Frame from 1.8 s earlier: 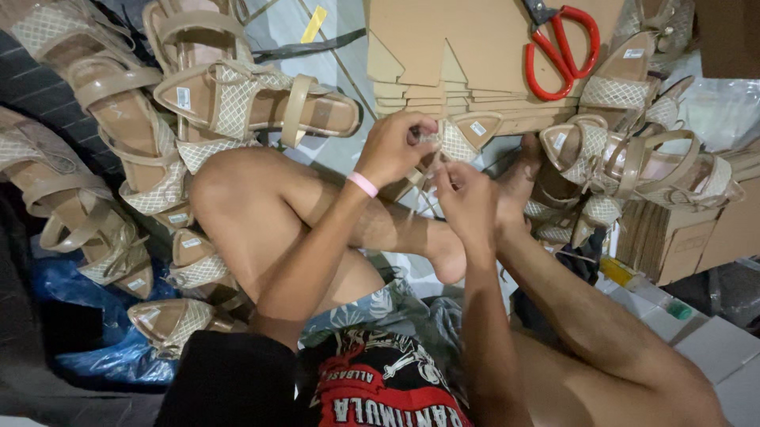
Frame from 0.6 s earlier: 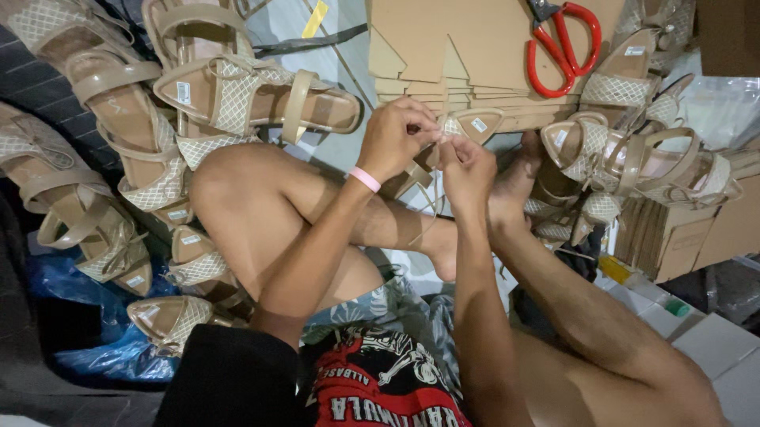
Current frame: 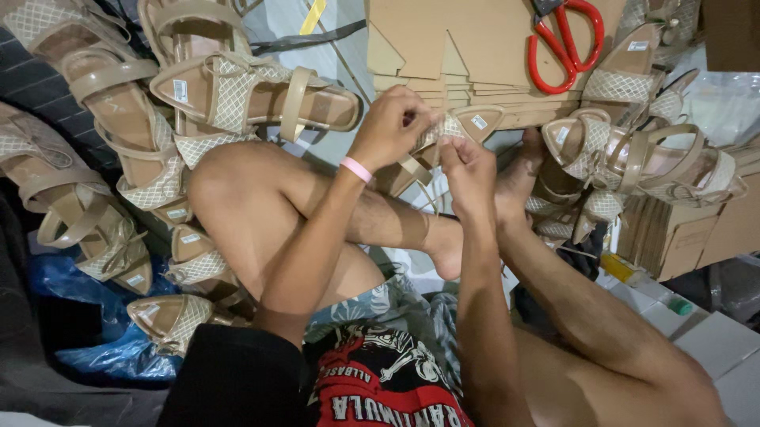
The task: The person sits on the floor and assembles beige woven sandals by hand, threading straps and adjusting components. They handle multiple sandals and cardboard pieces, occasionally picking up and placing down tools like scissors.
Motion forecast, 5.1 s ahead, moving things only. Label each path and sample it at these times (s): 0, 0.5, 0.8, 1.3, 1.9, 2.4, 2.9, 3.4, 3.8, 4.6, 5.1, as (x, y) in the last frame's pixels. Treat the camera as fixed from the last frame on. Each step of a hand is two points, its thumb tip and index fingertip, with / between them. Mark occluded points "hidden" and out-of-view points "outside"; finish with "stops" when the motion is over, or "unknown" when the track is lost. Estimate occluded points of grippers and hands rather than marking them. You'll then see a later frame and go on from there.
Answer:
left hand: (439, 120)/(433, 117) (438, 119)/(433, 122) (438, 118)/(434, 118) (443, 121)/(433, 122) (442, 129)/(429, 128) (431, 132)/(430, 129) (427, 132)/(427, 125) (433, 131)/(430, 112) (432, 126)/(430, 119) (442, 136)/(439, 127) (434, 123)/(433, 115)
right hand: (443, 139)/(435, 146) (444, 143)/(442, 155) (443, 144)/(443, 159) (434, 157)/(449, 154) (442, 152)/(446, 140) (439, 147)/(442, 137) (436, 147)/(450, 129) (441, 138)/(450, 121) (441, 138)/(449, 127) (435, 154)/(447, 137) (443, 147)/(450, 136)

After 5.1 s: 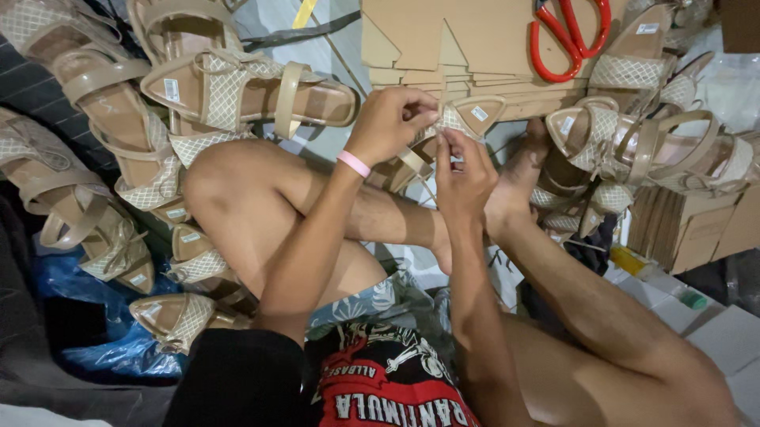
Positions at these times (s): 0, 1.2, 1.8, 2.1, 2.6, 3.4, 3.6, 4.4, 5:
left hand: (433, 116)/(432, 107) (428, 123)/(423, 113) (428, 118)/(425, 113) (430, 120)/(424, 118) (435, 123)/(433, 111) (433, 127)/(433, 110) (437, 124)/(436, 112) (443, 107)/(442, 105) (440, 95)/(434, 96)
right hand: (443, 140)/(450, 129) (442, 125)/(441, 106) (440, 120)/(449, 112) (441, 121)/(448, 114) (442, 144)/(447, 135) (444, 140)/(448, 139) (443, 144)/(450, 143) (446, 159)/(448, 160) (443, 162)/(442, 162)

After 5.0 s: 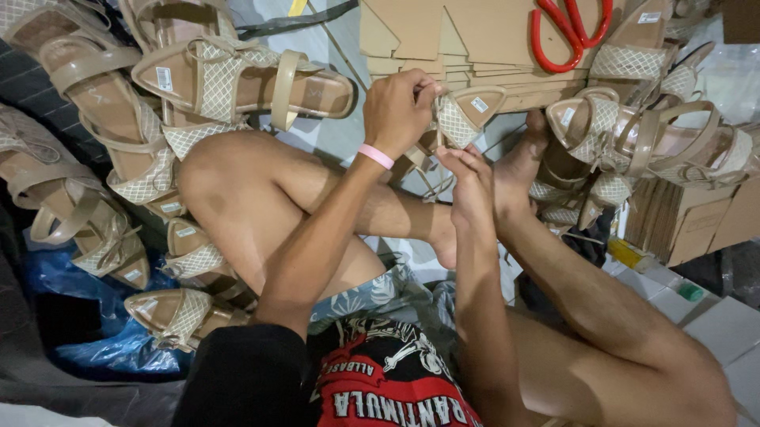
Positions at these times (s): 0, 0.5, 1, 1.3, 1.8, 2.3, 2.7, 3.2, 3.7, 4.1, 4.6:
left hand: (439, 86)/(433, 87) (446, 166)/(453, 155) (469, 175)/(461, 173) (471, 167)/(465, 163) (418, 112)/(411, 114) (429, 121)/(423, 115) (427, 116)/(428, 108) (430, 116)/(430, 107) (430, 117)/(431, 107) (432, 114)/(432, 104) (420, 109)/(426, 103)
right hand: (442, 155)/(440, 155) (460, 194)/(468, 186) (509, 185)/(489, 163) (533, 148)/(518, 128) (545, 139)/(537, 120) (518, 139)/(513, 124) (491, 136)/(489, 128) (523, 137)/(504, 122) (488, 141)/(485, 134) (463, 139)/(467, 127) (457, 132)/(470, 99)

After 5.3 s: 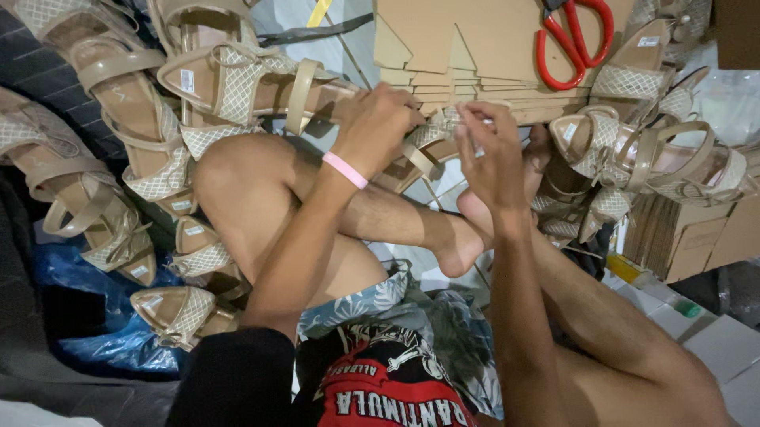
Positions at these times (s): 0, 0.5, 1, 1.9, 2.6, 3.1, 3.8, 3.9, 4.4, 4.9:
left hand: (406, 130)/(423, 120) (416, 141)/(424, 139) (427, 148)/(430, 146) (428, 143)/(445, 140) (430, 129)/(426, 128) (436, 128)/(429, 128) (446, 125)/(433, 110) (446, 126)/(434, 113) (433, 125)/(431, 117) (431, 125)/(431, 119)
right hand: (457, 132)/(460, 108) (442, 139)/(445, 115) (448, 134)/(448, 115) (452, 132)/(452, 116) (450, 133)/(452, 118) (481, 136)/(478, 122) (472, 131)/(463, 120) (472, 129)/(465, 121) (486, 126)/(484, 114) (464, 135)/(473, 141)

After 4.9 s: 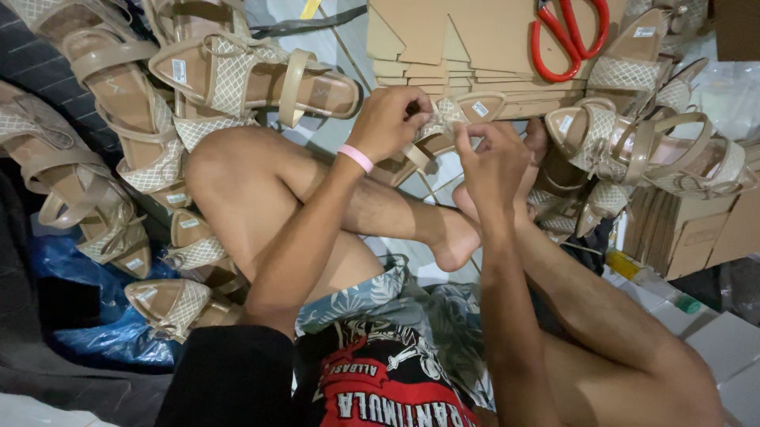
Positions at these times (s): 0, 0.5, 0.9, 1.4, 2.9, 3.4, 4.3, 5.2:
left hand: (425, 118)/(426, 111) (426, 116)/(425, 106) (434, 105)/(430, 104) (437, 104)/(431, 100) (443, 104)/(432, 106) (435, 103)/(425, 104) (424, 119)/(422, 113) (422, 120)/(426, 114)
right hand: (459, 127)/(468, 133) (457, 121)/(470, 127) (458, 126)/(463, 121) (444, 133)/(452, 125) (444, 133)/(455, 135) (446, 143)/(455, 144) (466, 121)/(472, 119) (444, 137)/(453, 118)

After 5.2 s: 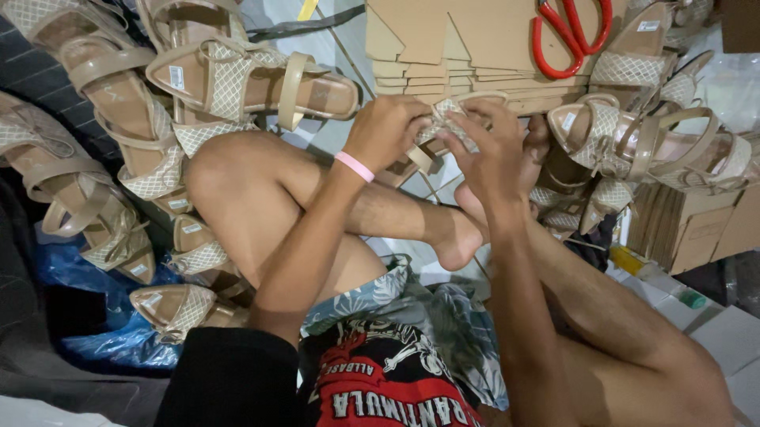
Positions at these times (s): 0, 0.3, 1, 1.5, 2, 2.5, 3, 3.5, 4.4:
left hand: (423, 120)/(426, 114) (432, 108)/(434, 92) (443, 125)/(446, 117) (419, 120)/(417, 104) (436, 112)/(434, 107) (427, 105)/(429, 106) (425, 128)/(426, 107) (432, 125)/(429, 116) (432, 150)/(432, 105)
right hand: (445, 137)/(454, 118) (464, 132)/(474, 128) (468, 132)/(465, 135) (449, 146)/(460, 136) (447, 134)/(454, 135) (448, 141)/(457, 141) (477, 135)/(485, 132) (470, 133)/(475, 136) (466, 120)/(471, 116)

